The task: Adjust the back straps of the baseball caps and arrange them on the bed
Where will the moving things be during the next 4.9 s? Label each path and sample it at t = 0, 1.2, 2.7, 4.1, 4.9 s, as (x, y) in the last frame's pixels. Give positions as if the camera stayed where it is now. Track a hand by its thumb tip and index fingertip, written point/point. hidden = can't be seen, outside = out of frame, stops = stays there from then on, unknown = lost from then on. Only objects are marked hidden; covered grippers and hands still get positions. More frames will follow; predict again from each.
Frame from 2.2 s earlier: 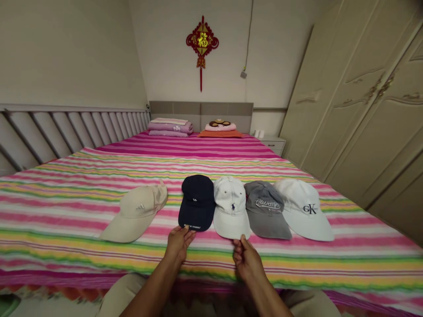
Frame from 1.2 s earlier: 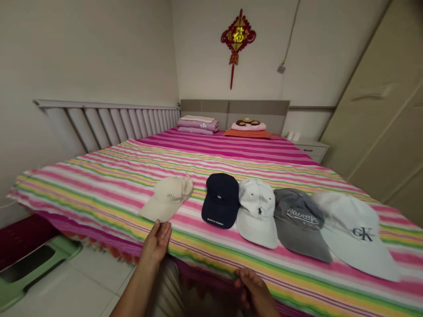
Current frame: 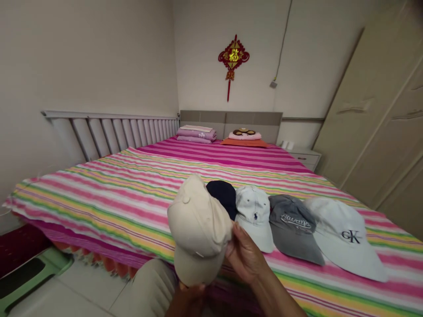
beige baseball cap: (198, 229) outside outside (265, 311) (267, 314)
left hand: (204, 286)/(201, 263) (221, 284)/(234, 274) (265, 273)/(269, 271) (247, 247)/(248, 247) (250, 256)/(250, 251)
right hand: (231, 223)/(220, 219) outside/(302, 316) (271, 266)/(272, 271) (274, 262)/(282, 279) (270, 264)/(280, 282)

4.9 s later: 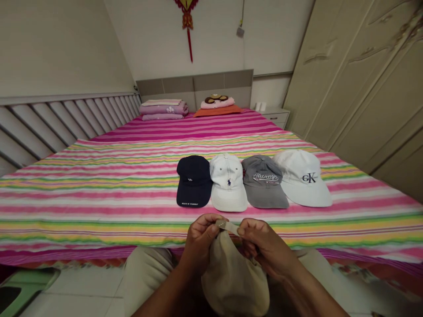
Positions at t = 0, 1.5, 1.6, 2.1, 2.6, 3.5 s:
beige baseball cap: (233, 275) (238, 282) stops
left hand: (219, 225)/(220, 219) (230, 244)/(228, 231) (229, 245)/(228, 232) (228, 243)/(227, 231) (228, 245)/(226, 234) (228, 240)/(233, 241)
right hand: (237, 227)/(247, 239) (236, 236)/(241, 243) (235, 234)/(240, 243) (234, 234)/(240, 242) (236, 235)/(239, 233) (237, 246)/(242, 242)

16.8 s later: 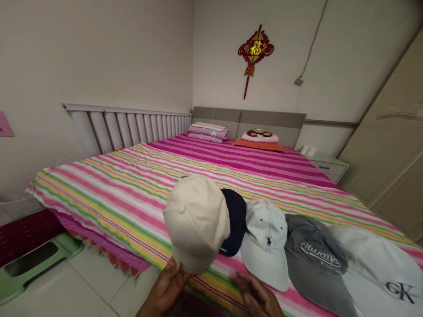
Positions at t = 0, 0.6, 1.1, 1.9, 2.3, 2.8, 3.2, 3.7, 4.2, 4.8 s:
beige baseball cap: (196, 222) (229, 274) outside outside outside (192, 236) (179, 212) (178, 206) stops
navy baseball cap: (235, 218) (235, 218) (235, 218) (235, 218) (235, 218) (235, 218) (235, 218) (218, 217) (221, 290) outside
left hand: (183, 261)/(182, 248) (195, 284)/(200, 274) (216, 267)/(220, 261) (238, 276)/(232, 276) (220, 253)/(214, 257) unknown
right hand: (244, 293)/(234, 275) (273, 264)/(267, 254) (297, 282)/(258, 277) (245, 273)/(250, 288) (261, 252)/(264, 265) (241, 267)/(236, 274) (237, 248)/(234, 257) (228, 242)/(229, 247) (246, 285)/(238, 284) (246, 266)/(245, 288)

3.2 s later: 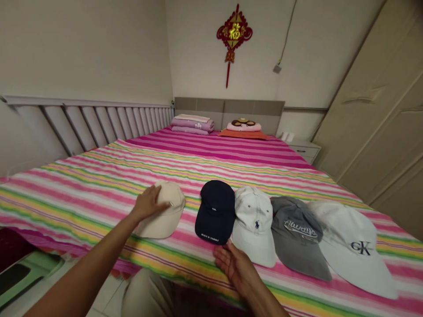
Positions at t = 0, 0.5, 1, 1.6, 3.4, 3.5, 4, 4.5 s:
navy baseball cap: (215, 211) (207, 211) (212, 284) outside (157, 186) (157, 188) (160, 199) (160, 199)
white cap with polo logo: (254, 225) (254, 225) (254, 225) (254, 225) (254, 225) (254, 225) (254, 223) (250, 275)
left hand: (167, 202)/(160, 186) (174, 202)/(175, 197) (193, 237)/(197, 230) (224, 258)/(226, 258) (139, 163)/(147, 168) unknown
right hand: (228, 236)/(226, 246) (219, 233)/(220, 237) (238, 271)/(231, 270) (236, 255)/(236, 275) (262, 261)/(248, 262) (262, 267)/(252, 276) (257, 249)/(262, 248) (255, 307)/(249, 295)

